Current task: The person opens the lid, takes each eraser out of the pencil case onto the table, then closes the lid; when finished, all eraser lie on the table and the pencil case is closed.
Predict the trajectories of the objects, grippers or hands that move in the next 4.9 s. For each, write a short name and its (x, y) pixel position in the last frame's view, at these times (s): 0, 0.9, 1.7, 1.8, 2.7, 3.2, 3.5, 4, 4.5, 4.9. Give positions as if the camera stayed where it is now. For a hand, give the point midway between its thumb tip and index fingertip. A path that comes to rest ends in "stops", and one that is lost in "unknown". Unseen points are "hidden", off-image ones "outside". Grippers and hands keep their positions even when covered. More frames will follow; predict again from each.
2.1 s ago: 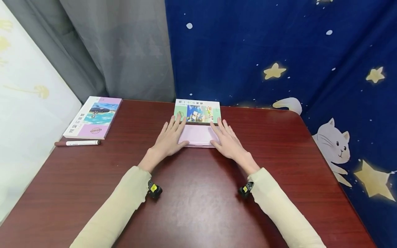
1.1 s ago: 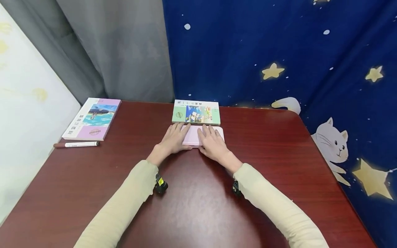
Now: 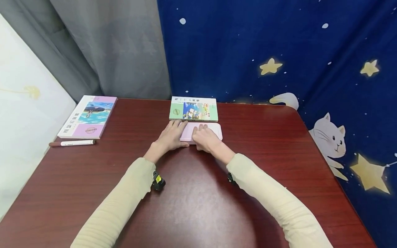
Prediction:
left hand: (184, 133) (173, 130) (167, 122) (167, 121) (167, 121) (170, 129) stops
right hand: (194, 135) (210, 134) (217, 124) (217, 123) (216, 117) (216, 119) (216, 120) (217, 126) (215, 131) (214, 132)

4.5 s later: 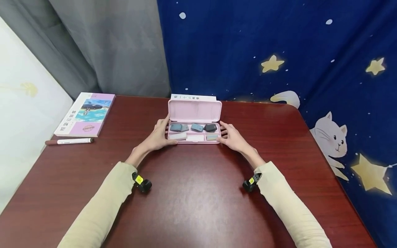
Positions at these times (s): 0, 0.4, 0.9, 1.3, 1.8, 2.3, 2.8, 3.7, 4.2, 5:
light gray-green eraser: (212, 137) (212, 137) (212, 137) (212, 137) (211, 137) (211, 138) (210, 138) (210, 138) (213, 136) (220, 129)
right hand: (215, 130) (214, 131) (214, 130) (207, 134) (205, 135) (206, 137) (206, 137) (204, 138) (206, 133) (218, 126)

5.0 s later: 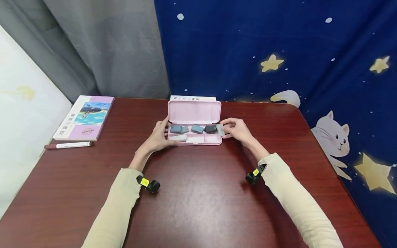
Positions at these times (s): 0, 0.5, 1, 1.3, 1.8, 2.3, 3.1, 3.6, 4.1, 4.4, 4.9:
right hand: (218, 127) (224, 126) (221, 126) (221, 126) (221, 127) (221, 127) (223, 127) (221, 124) (207, 125) (204, 128) (204, 130)

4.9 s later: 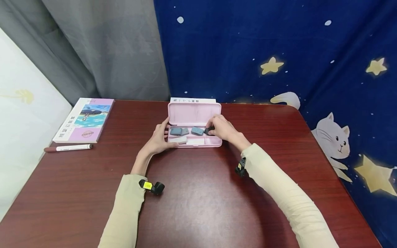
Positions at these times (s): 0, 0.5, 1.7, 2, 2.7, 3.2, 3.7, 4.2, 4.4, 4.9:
black eraser: (210, 131) (210, 131) (222, 129) (224, 130) (232, 130) stops
right hand: (204, 131) (207, 129) (219, 126) (222, 127) (230, 128) stops

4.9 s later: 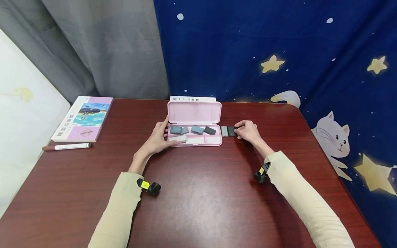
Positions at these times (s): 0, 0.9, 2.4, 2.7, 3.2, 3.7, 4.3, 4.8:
right hand: (231, 129) (211, 124) (205, 128) (205, 128) (207, 123) (210, 125) (211, 126) (215, 126)

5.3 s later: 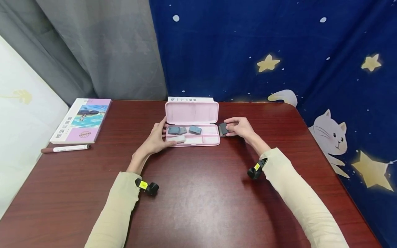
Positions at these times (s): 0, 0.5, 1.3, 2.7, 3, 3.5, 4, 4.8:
black eraser: (223, 129) (234, 127) (236, 130) stops
right hand: (222, 125) (233, 123) (235, 127) (235, 128) (235, 128) (235, 128) (233, 123) (203, 126)

